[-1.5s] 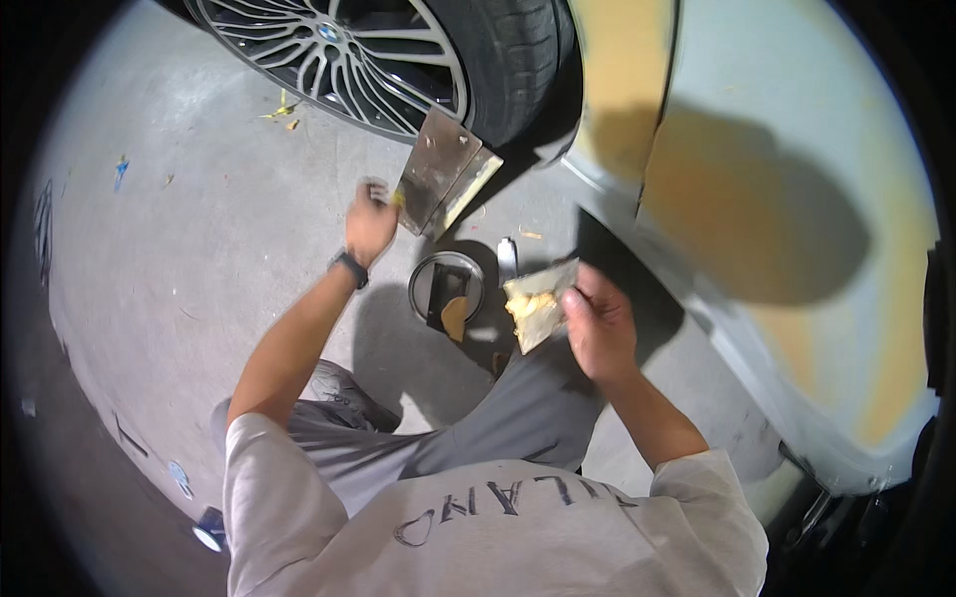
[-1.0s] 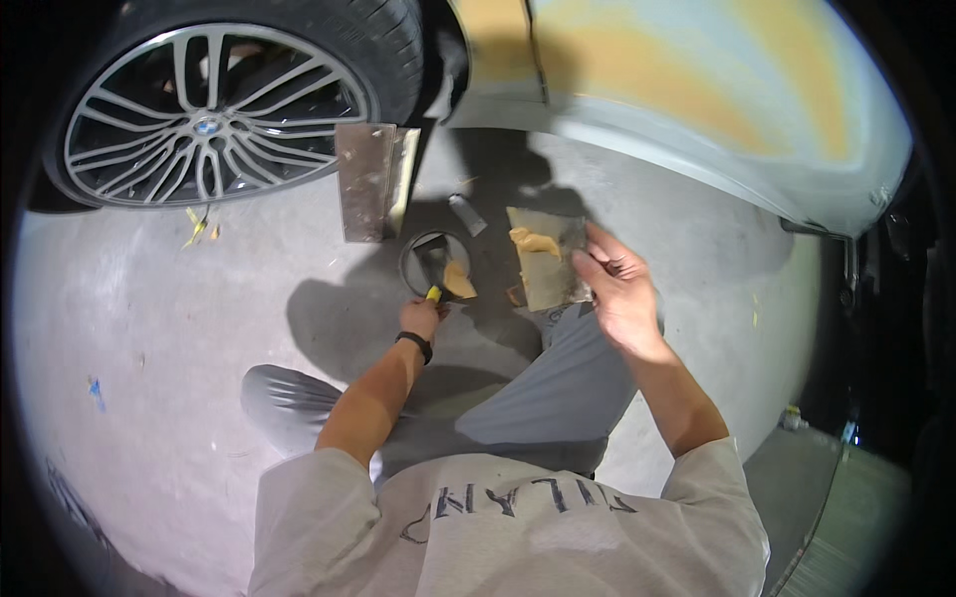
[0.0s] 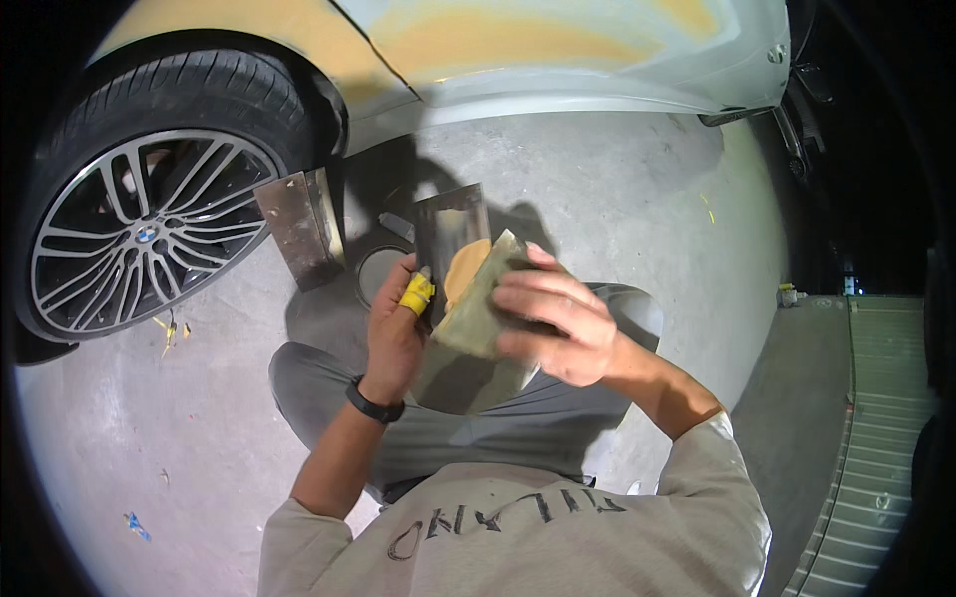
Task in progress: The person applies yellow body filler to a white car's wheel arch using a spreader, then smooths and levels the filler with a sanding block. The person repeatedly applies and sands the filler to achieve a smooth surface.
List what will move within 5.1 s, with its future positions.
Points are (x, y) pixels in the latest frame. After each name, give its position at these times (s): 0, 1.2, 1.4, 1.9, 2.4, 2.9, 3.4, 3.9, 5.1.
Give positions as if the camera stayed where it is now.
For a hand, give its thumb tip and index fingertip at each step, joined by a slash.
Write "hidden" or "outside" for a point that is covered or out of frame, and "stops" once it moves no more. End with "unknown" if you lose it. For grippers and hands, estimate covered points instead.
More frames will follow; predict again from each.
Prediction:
small filler spreader: (475, 331) (495, 311) (511, 251) (481, 326) (488, 305) (512, 224) (600, 118) (626, 63) (520, 129)
medium steel filler mixing blade: (453, 251) (429, 294) (470, 313) (453, 298) (594, 375) (699, 132) (651, 121) (605, 134) (604, 131)
left hand: (419, 284)/(427, 254) (382, 300)/(396, 265) (420, 316)/(439, 277) (369, 291)/(374, 266) (386, 316)/(415, 289) (388, 203)/(363, 172) (461, 166)/(457, 156) (443, 176)/(435, 163) (463, 143)/(459, 132)
right hand: (521, 357)/(492, 337) (493, 270)/(489, 228) (525, 238)/(524, 198) (512, 333)/(519, 321) (513, 370)/(482, 360) (518, 223)/(501, 190) (600, 132)/(603, 118) (617, 67)/(629, 60) (502, 175)/(521, 148)

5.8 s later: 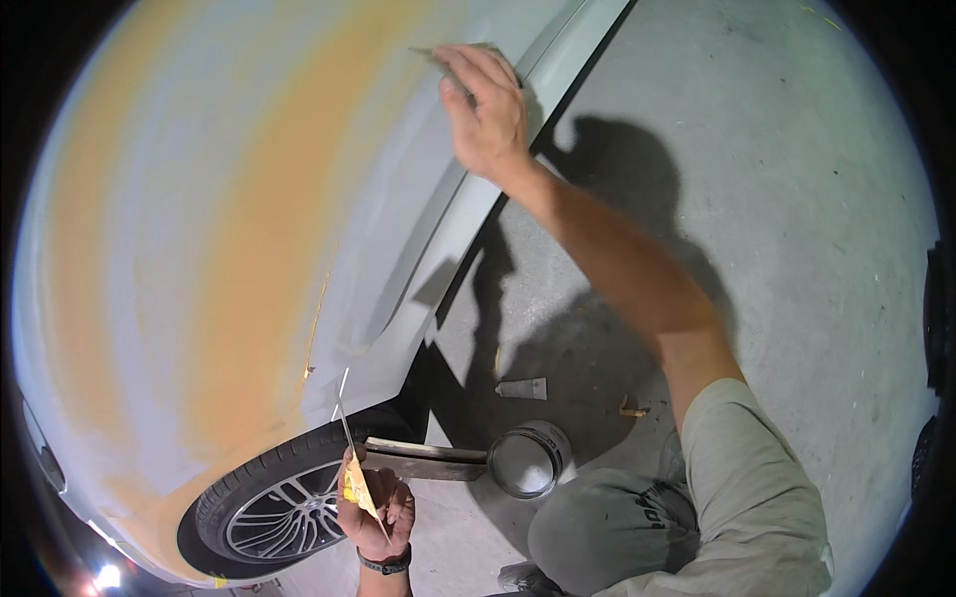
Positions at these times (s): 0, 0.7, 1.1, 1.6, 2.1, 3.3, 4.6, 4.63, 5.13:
small filler spreader: (448, 67) (400, 343) (411, 215) (424, 174) (377, 275) (406, 223) (384, 358) (384, 380) (487, 386)
medium steel filler mixing blade: (358, 475) (376, 455) (375, 483) (383, 496) (373, 510) (359, 526) (364, 517) (367, 521) (351, 548)
left hand: (342, 483)/(357, 445) (386, 457)/(388, 414) (377, 491)/(375, 446) (377, 512)/(378, 470) (367, 519)/(374, 476) (356, 522)/(350, 475) (380, 516)/(372, 474) (384, 512)/(378, 471) (396, 499)/(392, 463)
right hand: (443, 87)/(439, 56) (423, 385)/(381, 354) (424, 254)/(386, 233) (419, 212)/(388, 184) (372, 326)/(338, 299) (414, 256)/(388, 219) (401, 388)/(358, 357) (408, 413)/(362, 385) (519, 394)/(466, 388)

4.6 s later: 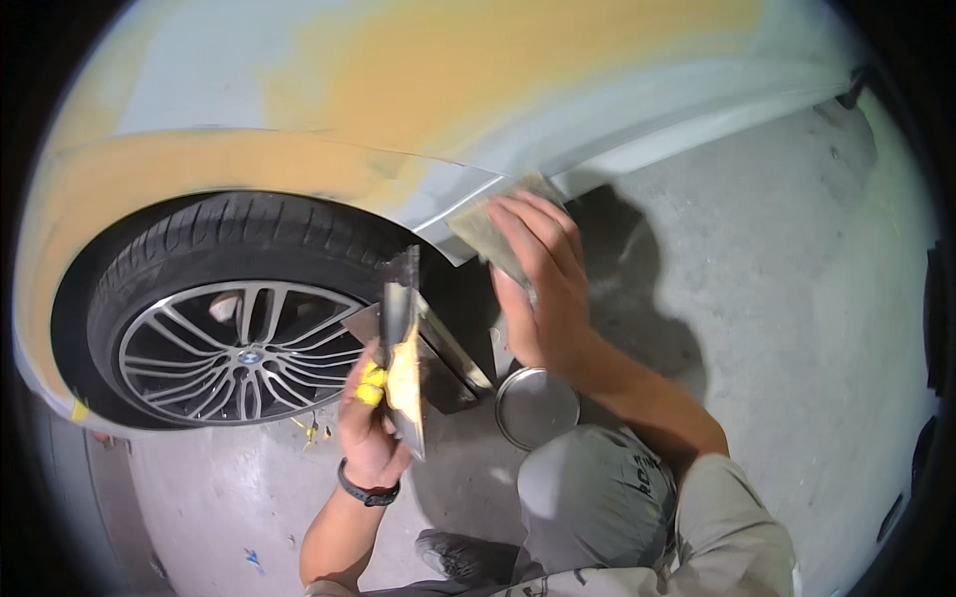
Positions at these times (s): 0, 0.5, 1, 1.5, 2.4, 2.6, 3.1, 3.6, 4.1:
small filler spreader: (497, 224) (562, 290) (555, 329) (257, 509) (246, 149) (253, 139) (385, 540) (449, 582) (593, 575)
medium steel filler mixing blade: (402, 351) (450, 344) (421, 326) (353, 387) (195, 442) (205, 441) (233, 448) (431, 375) (521, 415)
long steel leveling blade: (433, 370) (433, 370) (433, 370) (433, 370) (433, 370) (433, 370) (433, 370) (433, 370) (432, 347)
left hand: (366, 379)/(380, 334) (410, 360)/(429, 318) (426, 341)/(453, 310) (332, 420)/(358, 378) (188, 444)/(205, 417) (198, 439)/(217, 412) (229, 421)/(259, 391) (400, 377)/(428, 368) (473, 393)/(469, 387)
right hand: (488, 272)/(479, 214) (582, 312)/(545, 282) (566, 305)/(564, 248) (337, 576)/(251, 571) (260, 182)/(256, 131) (266, 174)/(276, 130) (386, 515)/(415, 457) (458, 566)/(476, 512) (608, 562)/(618, 469)

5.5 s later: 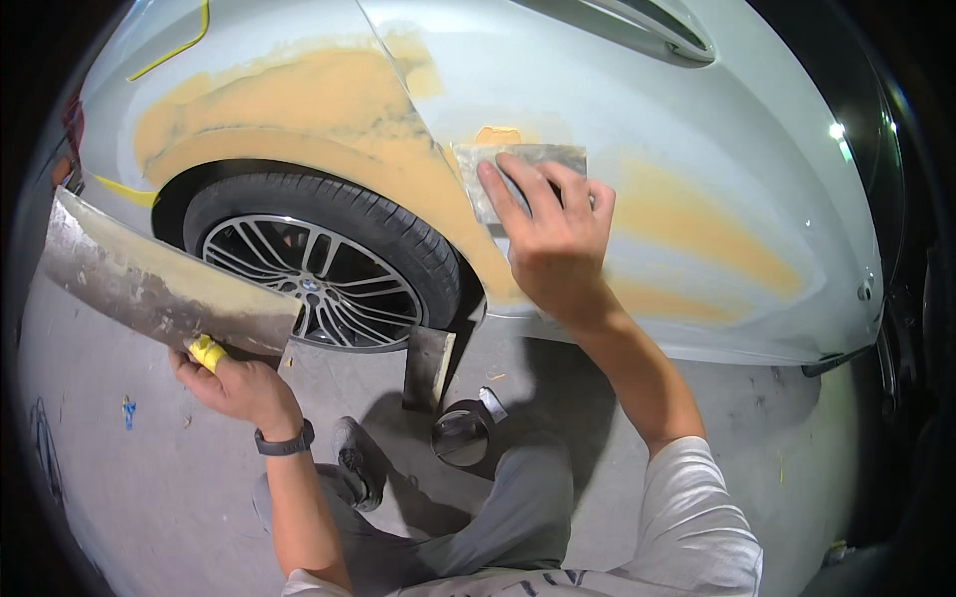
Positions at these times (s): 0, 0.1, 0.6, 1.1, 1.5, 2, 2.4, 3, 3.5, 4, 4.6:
small filler spreader: (520, 176) (525, 204) (517, 167) (508, 151) (535, 184) (526, 220) (549, 186) (574, 234) (582, 266) (605, 484) (584, 255)
long steel leveling blade: (167, 291) (176, 290) (185, 312) (207, 293) (206, 293) (208, 282) (213, 270) (214, 267) (217, 238) (587, 317) (565, 163)
left hand: (205, 347)/(182, 329) (213, 350)/(191, 332) (206, 374)/(189, 350) (225, 363)/(205, 331) (218, 360)/(205, 331) (222, 355)/(207, 323) (228, 356)/(208, 321) (237, 358)/(214, 320) (269, 356)/(228, 321) (407, 368)/(461, 346) (355, 150)/(465, 119)
right hand: (522, 213)/(494, 173) (528, 218)/(500, 182) (518, 205)/(495, 167) (511, 187)/(485, 153) (541, 226)/(512, 190) (520, 249)/(506, 210) (553, 227)/(527, 184) (567, 257)/(555, 210) (578, 299)/(563, 263) (633, 435)/(661, 395) (657, 247)/(616, 159)

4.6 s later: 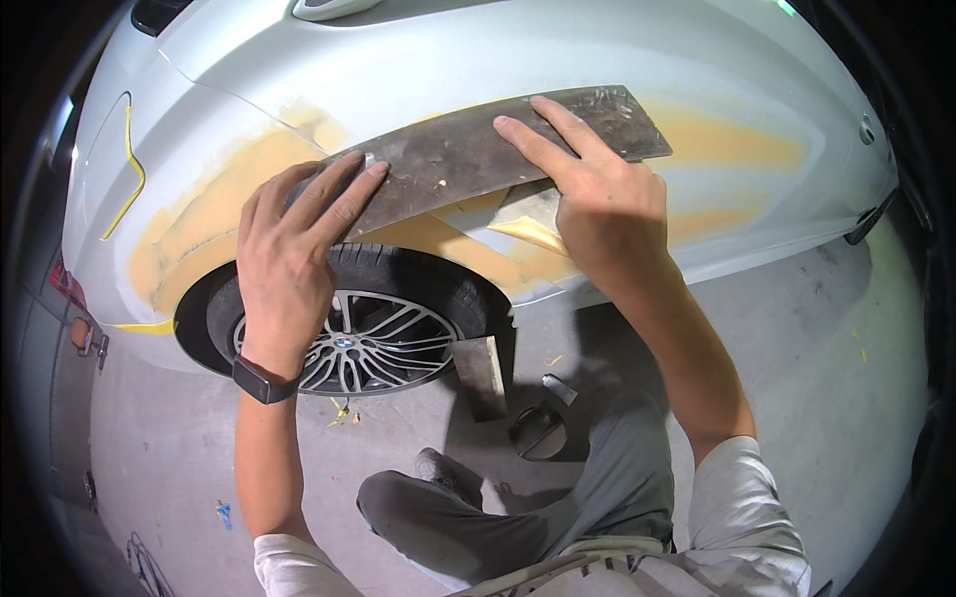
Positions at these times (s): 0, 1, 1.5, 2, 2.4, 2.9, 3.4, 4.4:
small filler spreader: (530, 216) (524, 224) (537, 252) (571, 288) (505, 210) (533, 251) (576, 294) (551, 251)
long steel leveling blade: (471, 154) (467, 165) (480, 189) (517, 238) (457, 147) (479, 192) (531, 242) (509, 193)
left hand: (317, 223)/(380, 163) (302, 240)/(364, 182) (371, 242)/(398, 207) (400, 289)/(446, 249) (296, 229)/(346, 173) (366, 250)/(394, 216) (414, 297)/(465, 253) (396, 249)/(438, 213)
right hand: (592, 178)/(513, 127) (577, 180)/(506, 137) (581, 210)/(521, 169) (580, 249)/(554, 210) (550, 163)/(478, 123) (580, 213)/(516, 176) (611, 255)/(566, 221) (593, 217)/(542, 180)

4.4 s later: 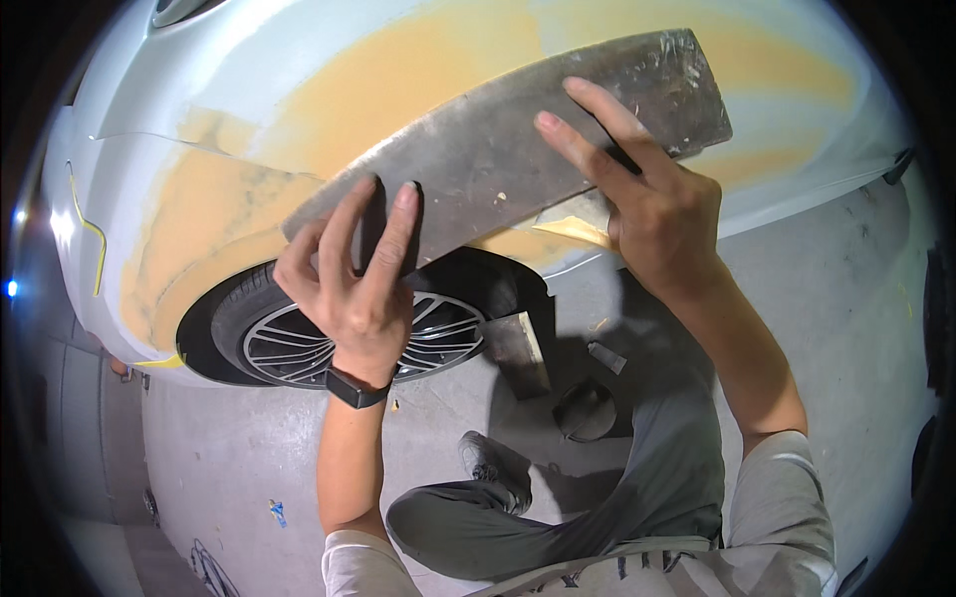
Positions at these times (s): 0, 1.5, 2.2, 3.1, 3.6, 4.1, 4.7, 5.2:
small filler spreader: (575, 221) (536, 215) (624, 262) (501, 174) (589, 235) (614, 271) (482, 159) (545, 220)
long steel leveling blade: (505, 149) (442, 140) (564, 203) (400, 97) (525, 180) (549, 206) (376, 90) (448, 147)
left hand: (376, 244)/(412, 193) (303, 257)/(335, 193) (436, 292)/(487, 234) (257, 243)/(283, 164) (400, 262)/(436, 221) (410, 293)/(455, 242) (231, 246)/(260, 161) (315, 261)/(343, 198)
right hand: (627, 168)/(547, 125) (599, 140)/(484, 98) (645, 216)/(608, 174) (548, 90)/(455, 43) (624, 189)/(566, 148) (612, 228)/(593, 171) (531, 70)/(412, 31) (608, 121)/(491, 82)

